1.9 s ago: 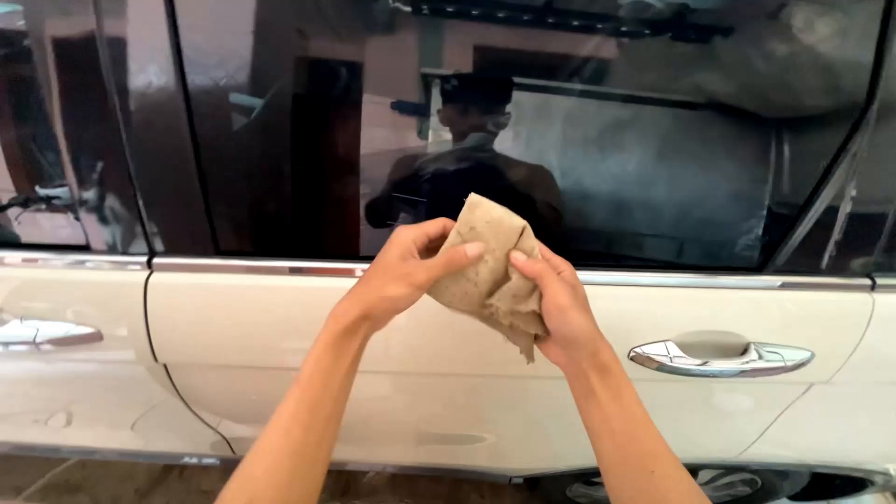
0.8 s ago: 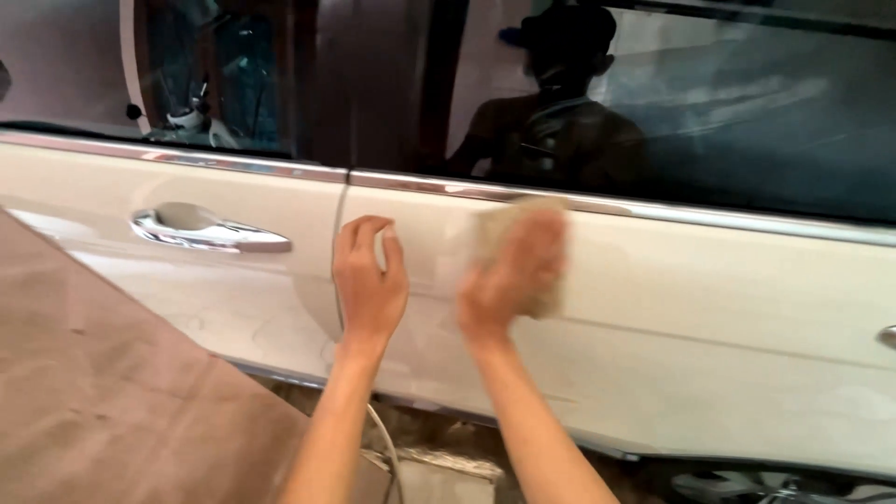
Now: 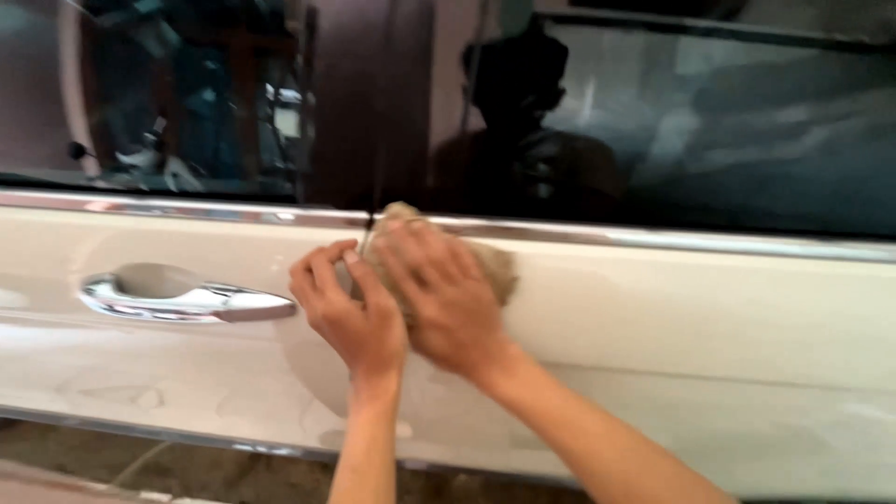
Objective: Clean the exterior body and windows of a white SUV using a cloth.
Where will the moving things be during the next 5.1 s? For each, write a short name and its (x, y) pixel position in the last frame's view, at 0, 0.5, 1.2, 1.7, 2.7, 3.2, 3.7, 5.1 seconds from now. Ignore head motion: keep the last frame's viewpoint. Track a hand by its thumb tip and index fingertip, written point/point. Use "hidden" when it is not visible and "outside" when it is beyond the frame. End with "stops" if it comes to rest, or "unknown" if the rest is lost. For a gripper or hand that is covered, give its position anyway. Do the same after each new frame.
beige cleaning cloth: (437, 266) (447, 239) (696, 278) outside outside outside outside outside
left hand: (354, 257)/(354, 246) (369, 254)/(367, 245) (659, 291)/(649, 268) outside outside outside outside outside
right hand: (406, 290)/(387, 239) (394, 265)/(389, 199) (642, 291)/(657, 237) outside outside outside outside outside

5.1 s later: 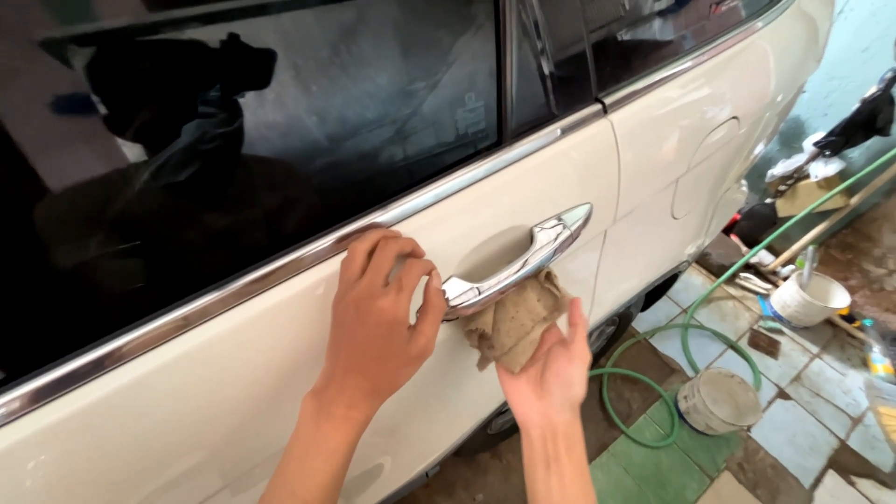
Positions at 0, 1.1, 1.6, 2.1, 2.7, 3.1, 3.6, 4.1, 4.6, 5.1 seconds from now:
beige cleaning cloth: (515, 319) (532, 247) (544, 237) (569, 234) (517, 301) (361, 282) (310, 287) (179, 323) (275, 260) outside
left hand: (433, 282)/(429, 275) (426, 262)/(428, 256) (456, 258)/(457, 257) (479, 237)/(480, 225) (348, 278)/(352, 262) (254, 289)/(256, 271) (211, 271)/(209, 260) (49, 312)/(41, 298) outside outside
right hand: (574, 302)/(519, 275) (509, 302)/(500, 268) (543, 261)/(530, 249) (550, 275)/(553, 270) (493, 327)/(487, 309) (314, 334)/(338, 266) (259, 331)/(263, 264) (132, 373)/(120, 299) (213, 269)/(253, 204) outside

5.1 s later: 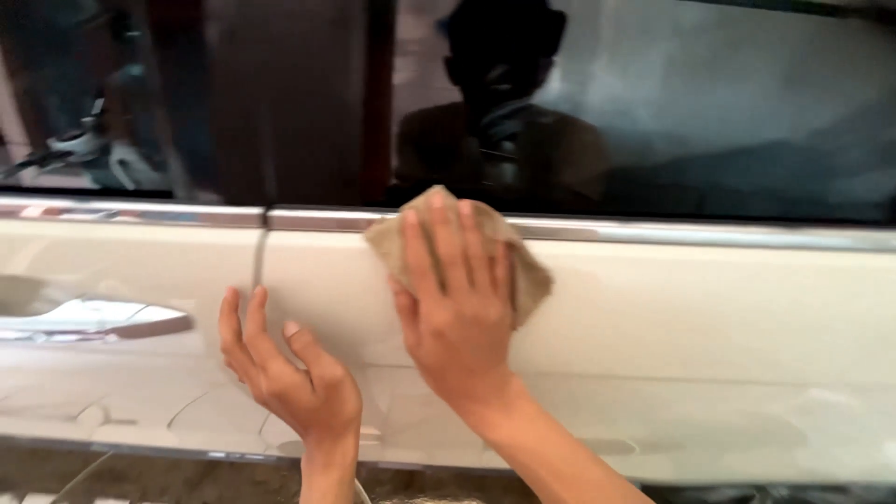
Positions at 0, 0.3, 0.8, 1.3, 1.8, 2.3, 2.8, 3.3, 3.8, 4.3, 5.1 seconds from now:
beige cleaning cloth: (459, 256) (360, 248) (334, 233) (304, 256) (304, 335) (313, 345) (258, 359) (267, 358) (266, 374) (273, 374) (302, 435)
left hand: (294, 327)/(266, 292) (203, 353)/(189, 314) (177, 348)/(174, 301) (177, 383)/(183, 328) (209, 418)/(193, 374) (207, 446)/(206, 391) (236, 445)/(232, 412) (255, 434)/(259, 395) (253, 438)/(253, 394) (248, 444)/(247, 400) (251, 451)/(260, 409)
right hand: (396, 274)/(412, 212) (305, 276)/(298, 211) (275, 254)/(283, 178) (265, 279)/(235, 230) (246, 348)/(224, 313) (251, 355)/(244, 333) (223, 381)/(180, 361) (228, 375)/(212, 360) (236, 391)/(210, 381) (245, 390)/(229, 382) (288, 471)/(254, 452)

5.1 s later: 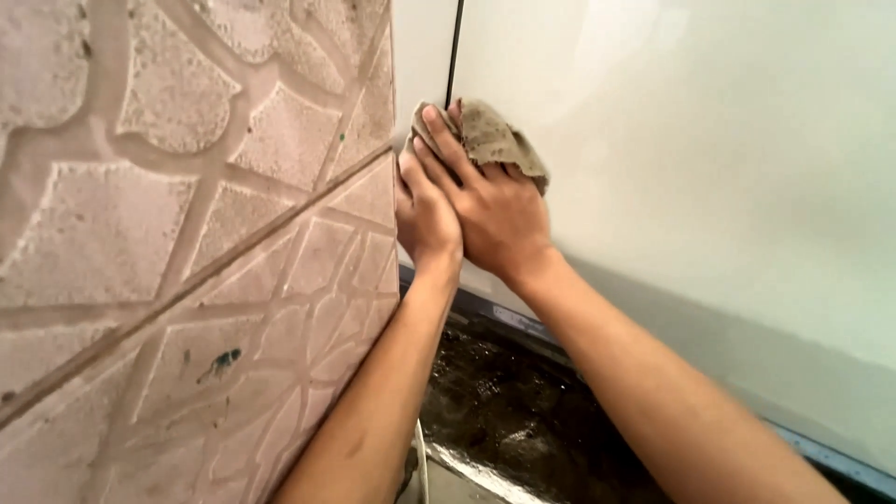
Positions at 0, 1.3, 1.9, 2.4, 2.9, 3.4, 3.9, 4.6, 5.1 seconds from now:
beige cleaning cloth: (479, 146) (478, 149) (476, 153) (480, 151) (486, 149) (494, 153) stops
left hand: (406, 154)/(415, 140) (416, 169)/(399, 145) (414, 172)/(398, 149) (419, 168)/(401, 146) (422, 173)/(400, 148) (426, 172)/(405, 147) stops
right hand: (441, 190)/(419, 140) (440, 189)/(424, 153) (441, 193)/(424, 156) (443, 192)/(427, 155) (446, 188)/(434, 153) (455, 188)/(444, 156) (458, 186)/(449, 151) stops

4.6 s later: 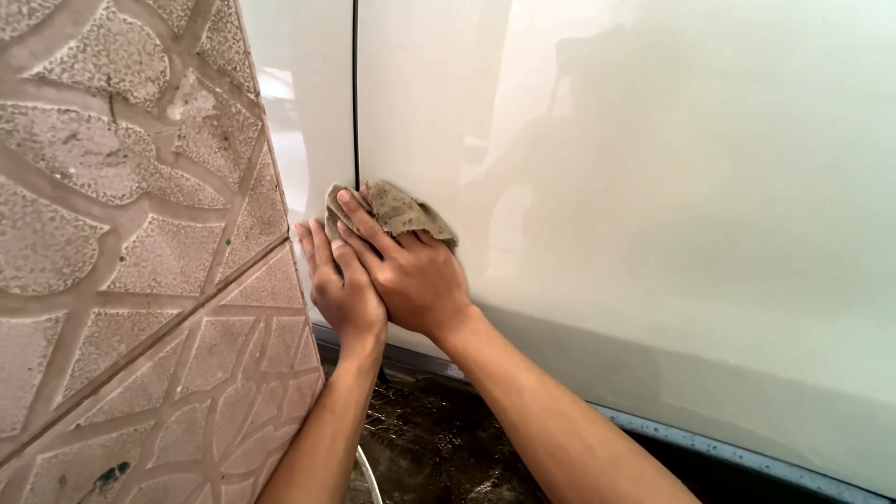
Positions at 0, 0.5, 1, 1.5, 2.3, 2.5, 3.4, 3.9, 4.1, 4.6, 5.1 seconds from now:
beige cleaning cloth: (392, 218) (392, 219) (392, 218) (392, 217) (397, 294) (431, 322) (434, 309) (472, 254) (445, 305) (439, 341) (432, 342)
left hand: (336, 242)/(314, 222) (335, 242)/(314, 222) (335, 243)/(315, 222) (335, 242)/(314, 220) (340, 297)/(319, 273) (383, 319)/(358, 292) (388, 348)/(365, 322) (399, 349)/(376, 320) (396, 349)/(393, 325) (390, 355)/(361, 327) (395, 362)/(367, 335)
right hand: (359, 259)/(346, 227) (359, 259)/(345, 228) (359, 258)/(345, 229) (359, 257)/(343, 226) (371, 323)/(344, 288) (412, 349)/(386, 316) (414, 342)/(384, 306) (429, 280)/(423, 233) (415, 341)/(385, 306) (426, 371)/(397, 333) (420, 374)/(388, 339)

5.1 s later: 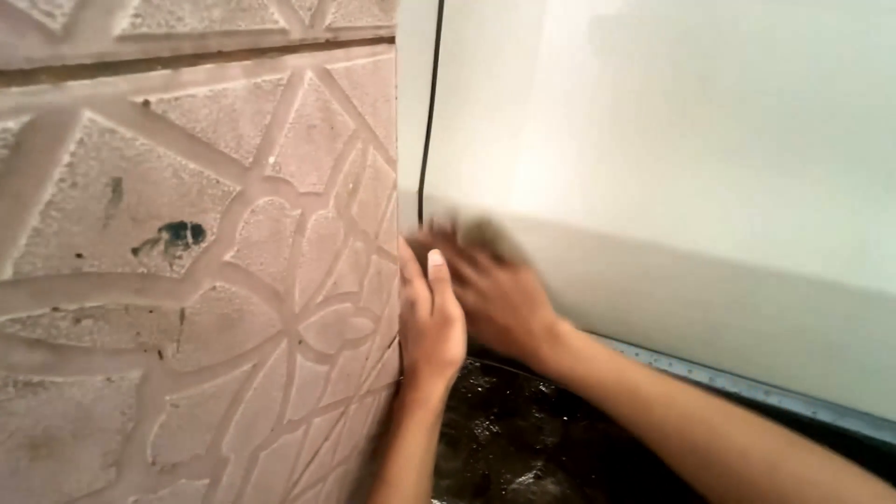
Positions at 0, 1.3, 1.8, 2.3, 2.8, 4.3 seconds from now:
beige cleaning cloth: (476, 245) (618, 247) (567, 269) outside (702, 322) outside
left hand: (437, 254)/(406, 235) (503, 270)/(467, 226) (507, 275)/(473, 239) (609, 287)/(570, 237) (746, 329)/(722, 273) outside
right hand: (459, 279)/(431, 235) (573, 266)/(565, 218) (539, 274)/(567, 235) (845, 355)/outside (675, 342)/(694, 301) outside

